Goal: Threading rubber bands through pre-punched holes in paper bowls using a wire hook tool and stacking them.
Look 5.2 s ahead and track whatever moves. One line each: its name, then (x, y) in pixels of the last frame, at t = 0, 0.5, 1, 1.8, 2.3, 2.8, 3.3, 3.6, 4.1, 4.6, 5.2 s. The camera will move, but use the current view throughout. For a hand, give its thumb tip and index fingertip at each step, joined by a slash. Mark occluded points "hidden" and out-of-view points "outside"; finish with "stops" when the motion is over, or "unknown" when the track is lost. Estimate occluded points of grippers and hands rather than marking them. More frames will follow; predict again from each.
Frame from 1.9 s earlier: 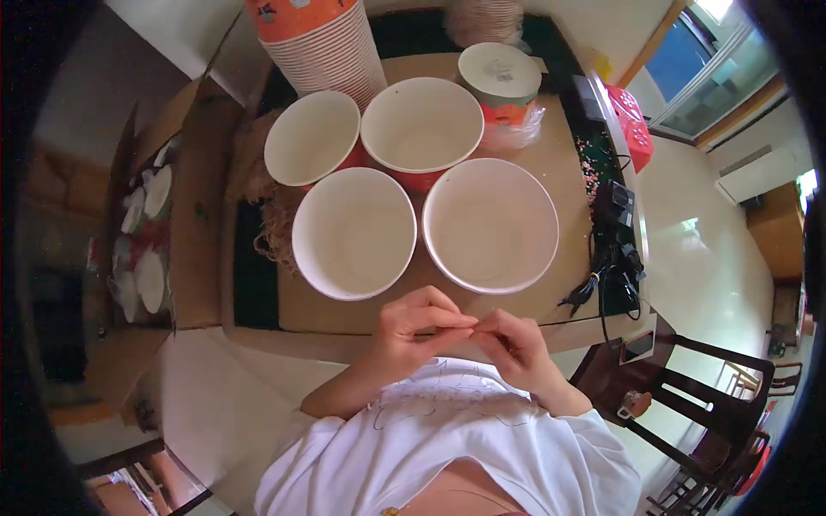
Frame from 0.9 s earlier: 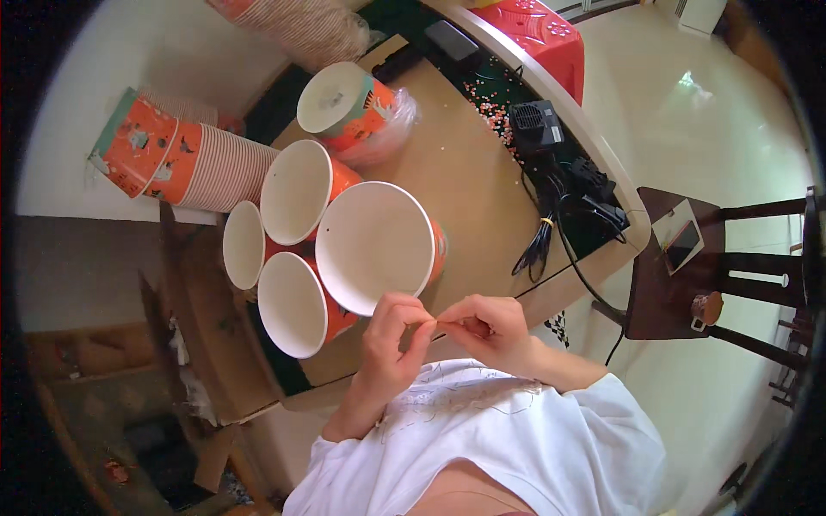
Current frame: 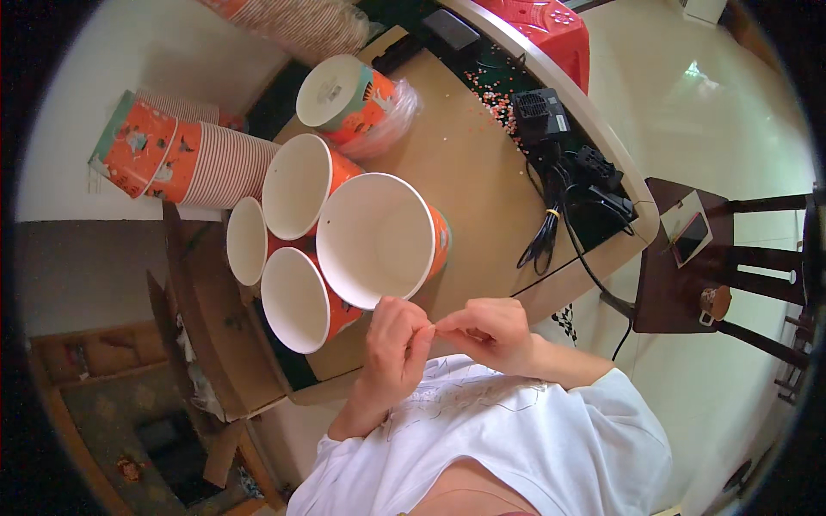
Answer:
orange paper bucket with white interior: (382, 241) (382, 241) (382, 241) (392, 238) (401, 238) (385, 233) (374, 247) (373, 251) (379, 253) (387, 247) (382, 257)
piece of thin tan twine: (435, 326) (439, 323) (441, 309) (420, 286) (424, 275) (421, 258) (432, 265) (434, 275) (440, 277) (449, 274) (426, 260)
left hand: (431, 328)/(426, 333) (433, 327)/(427, 324) (432, 310)/(422, 297) (391, 278)/(392, 258) (384, 273)/(383, 258) (415, 271)/(421, 248) (422, 279)/(429, 259) (427, 288)/(432, 265) (428, 286)/(436, 265) (432, 268)/(434, 266) (412, 259)/(408, 254)
right hand: (442, 335)/(443, 328) (447, 332)/(447, 320) (453, 314)/(454, 307) (429, 292)/(433, 287) (433, 282)/(436, 275) (433, 262)/(437, 253) (438, 269)/(445, 261) (441, 278)/(446, 271) (445, 279)/(448, 271) (467, 278)/(465, 270) (440, 272)/(437, 258)

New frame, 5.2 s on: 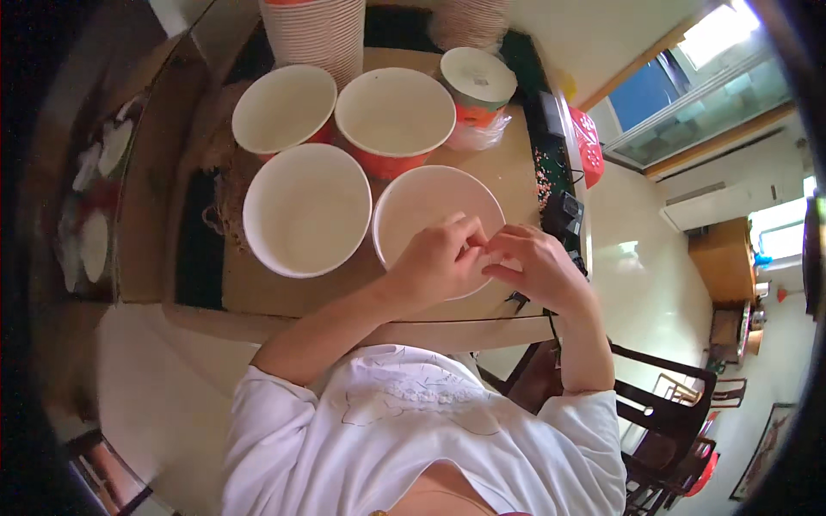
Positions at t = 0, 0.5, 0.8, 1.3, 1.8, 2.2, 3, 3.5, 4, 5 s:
orange paper bucket with white interior: (436, 227) (437, 222) (438, 224) (438, 229) (448, 233) (435, 243) (432, 234) (454, 231) (460, 234) (455, 226)
piece of thin tan twine: (487, 255) (492, 246) (480, 259) (492, 267) (471, 254) (471, 292) (479, 268) (478, 282) (475, 289) (478, 272)
left hand: (476, 248)/(475, 241) (489, 255)/(480, 245) (473, 257)/(466, 252) (470, 266)/(467, 259) (433, 246)/(429, 245) (482, 257)/(480, 266) (477, 271)/(475, 261) (425, 320)/(426, 299) (463, 315)/(456, 308) (460, 280)/(476, 279)
right hand: (492, 271)/(494, 259) (503, 249)/(500, 234) (515, 250)/(501, 235) (485, 285)/(488, 269) (514, 271)/(516, 272) (441, 334)/(442, 326) (475, 277)/(480, 264) (482, 272)/(487, 272) (489, 272)/(496, 272) (486, 257)/(483, 254)

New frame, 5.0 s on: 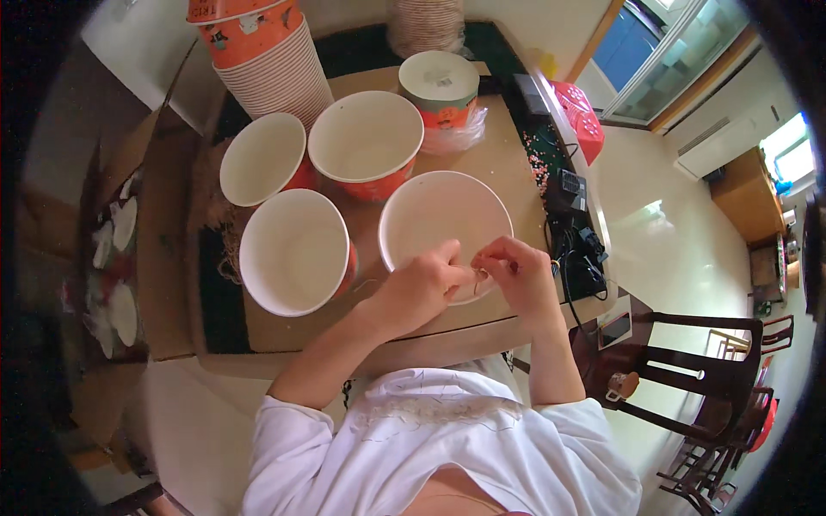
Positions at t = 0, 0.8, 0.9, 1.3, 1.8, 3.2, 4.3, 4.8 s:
orange paper bucket with white interior: (445, 235) (445, 232) (445, 232) (445, 233) (436, 230) (424, 229) (423, 232) (429, 236)
piece of thin tan twine: (479, 275) (480, 266) (477, 268) (477, 272) (477, 276) (468, 261) (463, 261) (459, 257)
left hand: (461, 287)/(477, 283) (465, 283)/(463, 280) (466, 284)/(464, 280) (464, 285)/(463, 280) (470, 276)/(465, 276) (459, 267)/(459, 263) (448, 254)/(450, 252) (451, 260)/(452, 254)
right hand: (484, 258)/(482, 256) (502, 259)/(497, 246) (512, 256)/(503, 237) (493, 268)/(495, 262) (486, 279)/(493, 270) (474, 270)/(477, 259) (468, 272)/(478, 255) (462, 267)/(471, 263)

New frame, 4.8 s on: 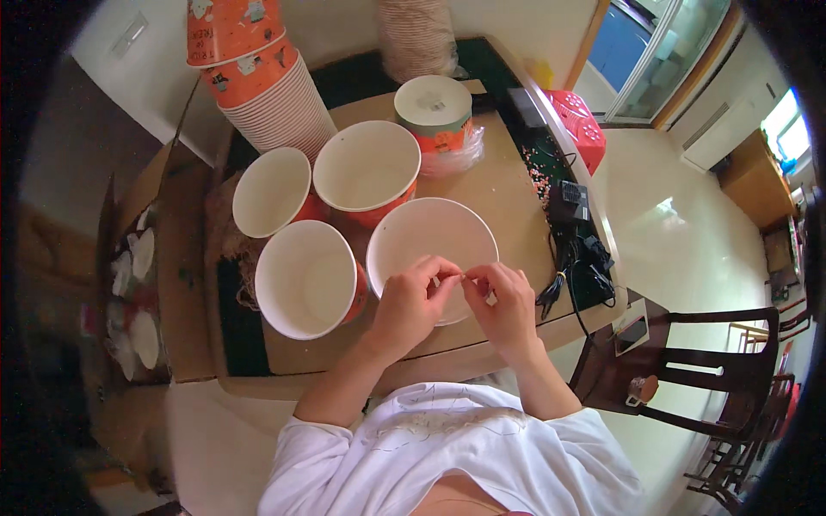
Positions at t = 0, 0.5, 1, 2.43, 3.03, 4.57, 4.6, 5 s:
orange paper bucket with white interior: (432, 258) (436, 261) (438, 260) (434, 249) (462, 246) (477, 317) (478, 318) (466, 346)
piece of thin tan twine: (462, 276) (461, 278) (459, 276) (471, 304) (457, 308) (555, 293) (557, 292) (431, 303)
left hand: (455, 279)/(455, 273) (449, 274)/(443, 270) (443, 267)/(437, 265) (464, 285)/(461, 283) (454, 337)/(448, 305) (426, 320)/(423, 301) (428, 318)/(425, 299) (435, 296)/(430, 283)
right hand: (466, 285)/(474, 281) (471, 289)/(475, 289) (471, 289)/(479, 293) (482, 315)/(483, 310) (470, 305)/(466, 306) (699, 244)/(682, 244) (703, 231)/(685, 228) outside

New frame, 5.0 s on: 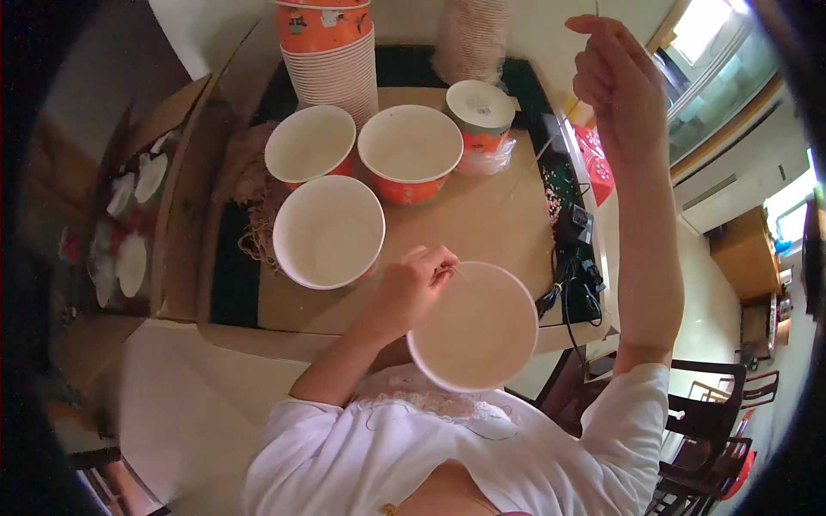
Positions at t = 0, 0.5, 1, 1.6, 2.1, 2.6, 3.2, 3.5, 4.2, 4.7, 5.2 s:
orange paper bucket with white interior: (472, 326) (464, 322) (473, 279) (479, 280) (459, 246) (456, 226) stops
piece of thin tan twine: (462, 272) (457, 263) (666, 62) (458, 334) (406, 247) (420, 229) (421, 230) (421, 234) (449, 247) (446, 242) (445, 236)
left hand: (449, 276)/(449, 263) (453, 264)/(451, 261) (451, 232)/(449, 211) (447, 338)/(462, 318) (469, 310)/(488, 289) (458, 269)/(472, 248) (462, 278)/(475, 261) (464, 282)/(479, 262) (484, 296)/(497, 278) (482, 292)/(480, 287) (485, 284)/(471, 283)
right hand: (601, 25)/(573, 19) (592, 17)/(565, 12) (661, 91)/(616, 76) (482, 393)/(467, 405) (496, 299)/(487, 310) (479, 268)/(469, 278) (480, 280)/(471, 291) (479, 282)/(468, 290) (493, 302)/(482, 316) (483, 301)/(477, 304) (478, 296)/(482, 293)

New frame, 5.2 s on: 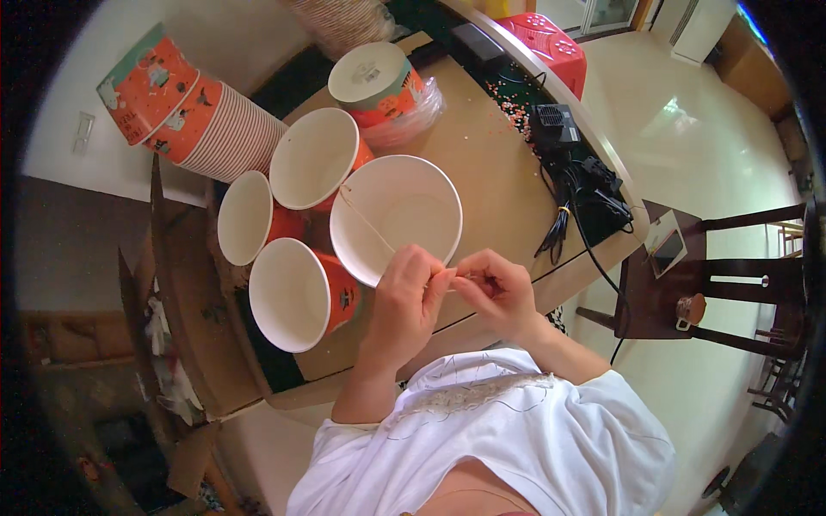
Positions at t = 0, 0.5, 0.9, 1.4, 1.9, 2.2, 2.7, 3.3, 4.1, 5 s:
piece of thin tan twine: (385, 241) (385, 241) (388, 240) (426, 275) (433, 279) (445, 290) (449, 253) (454, 241) (462, 244) (468, 234)
left hand: (451, 270)/(436, 275) (449, 281)/(438, 277) (447, 286)/(444, 277) (430, 268)/(432, 246) (432, 276)/(439, 250) (440, 276)/(448, 256) (440, 252)/(440, 246) (453, 281)/(449, 260) (452, 242)/(444, 235) (452, 272)/(447, 266)
right hand: (456, 282)/(458, 277) (461, 281)/(459, 276) (463, 282)/(463, 279) (454, 262)/(458, 260) (455, 262)/(456, 259) (458, 266)/(462, 262) (482, 224)/(483, 215) (477, 234)/(469, 226) (482, 243)/(472, 236) (481, 219)/(475, 217)

